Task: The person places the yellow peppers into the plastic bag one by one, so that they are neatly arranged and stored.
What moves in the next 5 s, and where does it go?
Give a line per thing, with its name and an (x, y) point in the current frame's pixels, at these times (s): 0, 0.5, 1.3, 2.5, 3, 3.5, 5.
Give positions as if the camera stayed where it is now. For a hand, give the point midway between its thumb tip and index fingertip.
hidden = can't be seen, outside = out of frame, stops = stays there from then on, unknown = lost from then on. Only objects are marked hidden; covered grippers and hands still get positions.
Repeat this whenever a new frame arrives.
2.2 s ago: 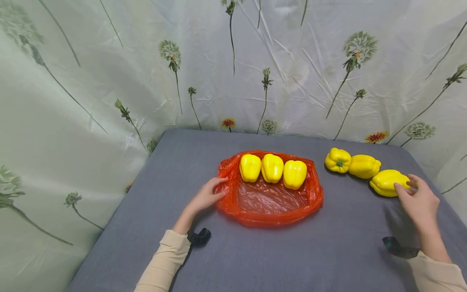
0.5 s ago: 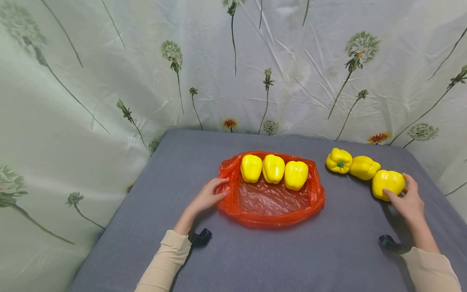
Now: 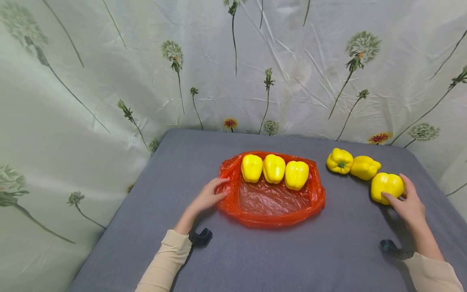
yellow bell pepper: (387, 188) (383, 186) (368, 180) (319, 183) (302, 187) (279, 195) (250, 197)
right hand: (396, 183) (391, 183) (375, 177) (324, 179) (306, 184) (281, 191) (254, 194)

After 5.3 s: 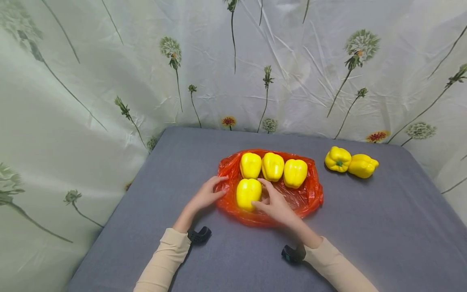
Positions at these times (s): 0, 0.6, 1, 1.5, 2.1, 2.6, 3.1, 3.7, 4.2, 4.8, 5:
yellow bell pepper: (363, 165) (363, 165) (363, 165) (363, 165) (363, 165) (363, 165) (360, 168) (358, 173) (356, 175) (358, 176) (360, 177)
right hand: (252, 192) (267, 189) (287, 181) (320, 168) (356, 162) (373, 157) (374, 156) (371, 165) (367, 170) stops

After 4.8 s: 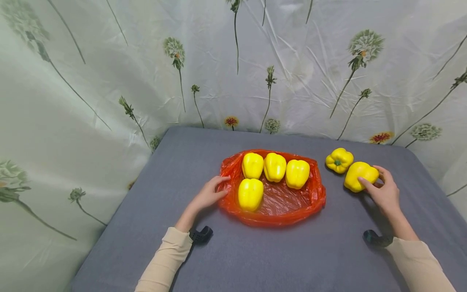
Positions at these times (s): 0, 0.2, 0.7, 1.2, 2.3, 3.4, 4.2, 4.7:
yellow bell pepper: (360, 177) (363, 178) (359, 176) (348, 177) (312, 183) (280, 197) (276, 198) (276, 198)
right hand: (369, 173) (371, 173) (368, 172) (354, 172) (315, 178) (281, 191) (277, 192) (283, 191)

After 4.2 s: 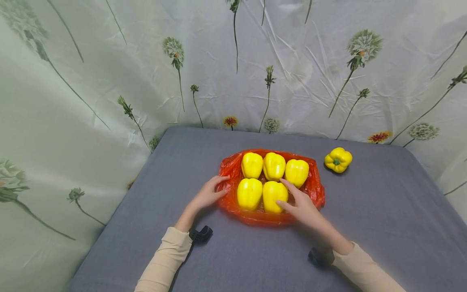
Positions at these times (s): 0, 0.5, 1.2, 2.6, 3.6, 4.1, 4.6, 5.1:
yellow bell pepper: (338, 160) (338, 160) (338, 160) (338, 160) (349, 167) (349, 169) (352, 170) (347, 170)
right hand: (276, 191) (282, 191) (307, 183) (354, 147) (352, 159) (352, 161) (358, 164) (356, 164)

